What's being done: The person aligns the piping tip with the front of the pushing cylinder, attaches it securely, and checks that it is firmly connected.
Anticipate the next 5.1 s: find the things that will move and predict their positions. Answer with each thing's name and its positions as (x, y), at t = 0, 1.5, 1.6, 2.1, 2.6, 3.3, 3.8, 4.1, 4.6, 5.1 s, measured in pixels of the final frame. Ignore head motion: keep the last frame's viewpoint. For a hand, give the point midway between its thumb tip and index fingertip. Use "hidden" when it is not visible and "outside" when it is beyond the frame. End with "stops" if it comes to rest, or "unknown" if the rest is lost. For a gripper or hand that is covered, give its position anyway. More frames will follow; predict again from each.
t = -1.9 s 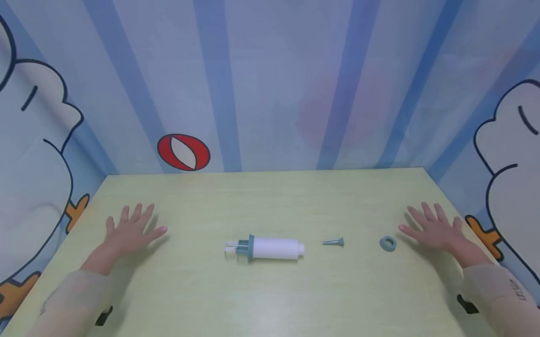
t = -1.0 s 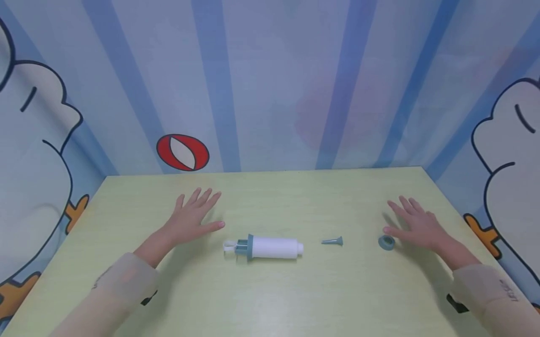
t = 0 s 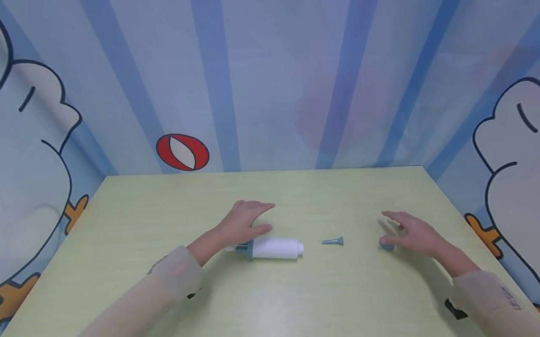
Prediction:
narrow teal piping tip: (334, 242) (334, 242) (334, 242) (334, 242) (340, 241) (348, 243) (342, 238) (331, 229) (316, 220) (311, 214)
teal coupler ring: (387, 242) (387, 242) (387, 242) (387, 242) (387, 242) (388, 242) (385, 237) (377, 229) (360, 220) (343, 215)
left hand: (273, 213) (333, 233) (334, 233) (339, 233) (337, 235) (339, 230) (332, 225) (320, 218) (306, 212) (300, 209)
right hand: (373, 221) (375, 229) (375, 229) (375, 231) (374, 232) (375, 236) (373, 230) (367, 223) (352, 215) (335, 212)

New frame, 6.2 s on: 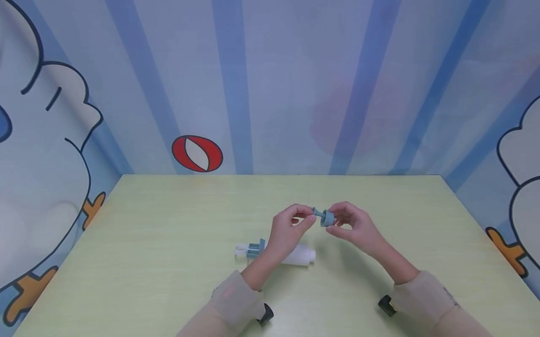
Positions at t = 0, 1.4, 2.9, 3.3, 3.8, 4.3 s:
narrow teal piping tip: (321, 215) (329, 228) (333, 230) (333, 232) (335, 235) (335, 238)
teal coupler ring: (327, 218) (321, 223) (323, 229) (324, 232) (325, 235) (326, 238)
left hand: (312, 211) (316, 218) (312, 226) (304, 233) (295, 245) (291, 247)
right hand: (322, 216) (315, 219) (317, 225) (318, 229) (320, 232) (321, 236)

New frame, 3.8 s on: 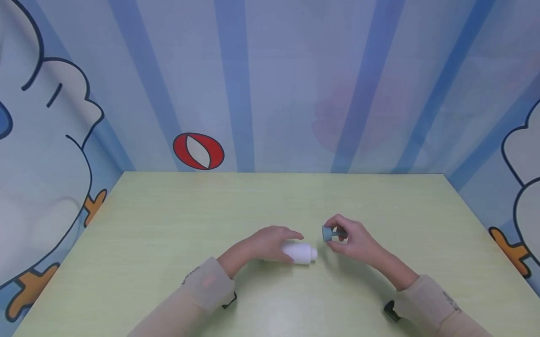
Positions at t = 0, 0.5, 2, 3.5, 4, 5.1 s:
white piping cylinder with teal plunger: (283, 253) (284, 251) (288, 241) stops

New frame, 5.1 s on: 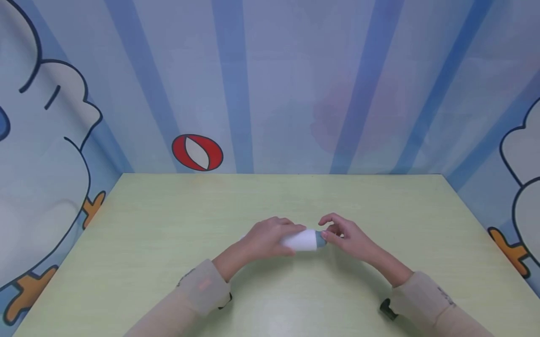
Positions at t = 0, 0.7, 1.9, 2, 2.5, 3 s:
white piping cylinder with teal plunger: (287, 240) (286, 244) (296, 218) (296, 216) stops
narrow teal piping tip: hidden (331, 242) (334, 217) (334, 215) stops
teal coupler ring: (321, 239) (319, 243) (325, 216) (324, 214) stops
left hand: (297, 236) (297, 240) (303, 215) (303, 213) (302, 211) (301, 207)
right hand: (315, 225) (313, 238) (318, 213) (318, 211) stops

